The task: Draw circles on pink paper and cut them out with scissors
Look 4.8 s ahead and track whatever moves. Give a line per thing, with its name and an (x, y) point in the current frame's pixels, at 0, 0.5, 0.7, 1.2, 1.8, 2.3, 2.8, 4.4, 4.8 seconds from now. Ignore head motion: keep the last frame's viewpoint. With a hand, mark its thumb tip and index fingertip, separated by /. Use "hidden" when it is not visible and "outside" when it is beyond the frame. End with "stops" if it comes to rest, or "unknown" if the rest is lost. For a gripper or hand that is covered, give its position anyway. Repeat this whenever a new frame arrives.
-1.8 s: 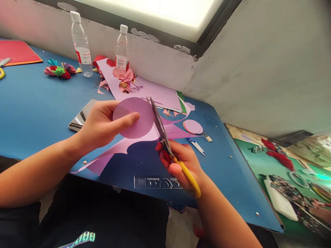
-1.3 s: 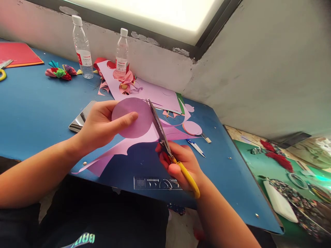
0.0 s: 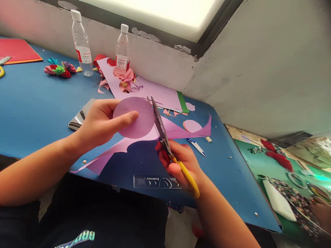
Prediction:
scissors with red and yellow handles: (166, 143) (166, 143) (166, 142) (165, 143) (170, 139) (171, 134) hidden (197, 121) (242, 128)
pink paper circle: (134, 118) (133, 117) (133, 117) (132, 116) (134, 106) (128, 116) (131, 120) stops
pink paper sheet with drawn circles: (127, 143) (127, 143) (127, 142) (126, 142) (142, 147) (142, 147) (142, 147) (149, 154) (160, 147)
left hand: (152, 115)/(131, 123) (153, 115)/(128, 124) (153, 114)/(126, 123) (152, 113)/(130, 121) (134, 111)/(128, 114) (127, 120)/(126, 109) (153, 152)/(152, 139) (135, 184)/(141, 184) (141, 138)/(134, 138)
right hand: (168, 169)/(155, 154) (167, 168)/(156, 156) (166, 167)/(155, 156) (165, 166)/(154, 155) (168, 152)/(157, 144) (169, 140)/(158, 136) unknown

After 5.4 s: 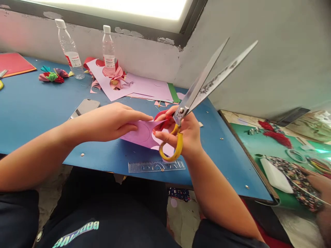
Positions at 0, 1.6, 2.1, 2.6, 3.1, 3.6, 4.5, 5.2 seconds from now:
scissors with red and yellow handles: (180, 114) (185, 106) (190, 106) (193, 106) (172, 112) (153, 126) stops
pink paper sheet with drawn circles: (145, 134) (131, 116) (136, 126) (151, 100) (134, 99) (108, 73) (98, 90) (102, 91)
left hand: (135, 124)/(150, 122) (127, 105)/(122, 98) (132, 113)/(134, 105) (159, 144)/(152, 141) (151, 123)/(140, 121) (125, 102)/(123, 112) (141, 109)/(130, 125) (136, 111)/(127, 124)
right hand: (150, 135)/(164, 118) (171, 114)/(170, 111) unknown

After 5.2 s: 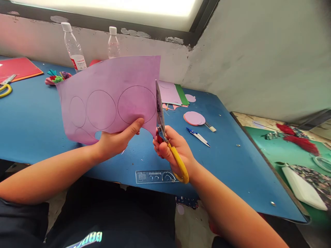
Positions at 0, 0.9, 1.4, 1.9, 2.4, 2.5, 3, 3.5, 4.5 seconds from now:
pink paper sheet with drawn circles: (110, 99) (113, 103) (110, 110) (111, 109) (111, 108) (111, 107) (114, 105) (119, 104) (124, 102)
left hand: (146, 117)/(135, 131) (149, 122)/(136, 134) (146, 124)/(136, 140) (148, 125)/(137, 138) (148, 126)/(136, 137) (148, 126)/(136, 138) (144, 121)/(138, 138) (141, 119)/(137, 136) (138, 118)/(132, 130)
right hand: (157, 144)/(154, 140) (162, 149)/(155, 143) (162, 146)/(151, 141) (162, 147)/(151, 141) stops

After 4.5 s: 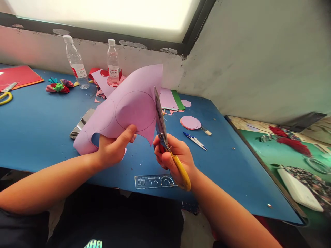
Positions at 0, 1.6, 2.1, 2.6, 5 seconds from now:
scissors with red and yellow handles: (165, 141) (159, 142) stops
left hand: (136, 125)/(131, 136) (139, 142)/(132, 139) (141, 126)/(129, 142) (135, 133)/(127, 137) (134, 126)/(135, 131)
right hand: (161, 154)/(151, 147) (153, 155)/(149, 148) (153, 155)/(146, 147) (156, 159)/(145, 147) (155, 156)/(147, 149)

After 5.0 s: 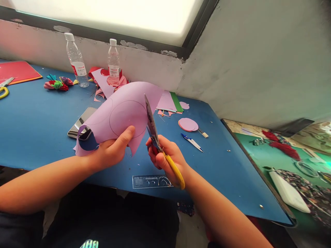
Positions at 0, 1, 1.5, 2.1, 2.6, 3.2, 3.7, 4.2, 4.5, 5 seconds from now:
left hand: (133, 125)/(134, 131) (136, 128)/(133, 128) (132, 126)/(133, 127) (134, 125)/(133, 122) (133, 124)/(125, 127) (131, 123)/(127, 124) (134, 121)/(130, 117) (137, 126)/(135, 119) (138, 127)/(137, 122) (136, 126)/(135, 122)

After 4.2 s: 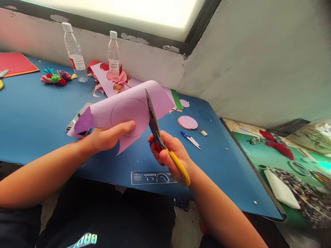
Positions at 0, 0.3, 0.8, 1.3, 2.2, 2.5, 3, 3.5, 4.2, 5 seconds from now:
left hand: (137, 122)/(135, 115) (137, 123)/(136, 118) (135, 122)/(135, 118) (136, 120)/(131, 113) (140, 121)/(138, 113) (139, 120)/(136, 111) (138, 120)/(136, 108) (141, 119)/(136, 106) (142, 124)/(137, 113) (137, 120)/(136, 114)

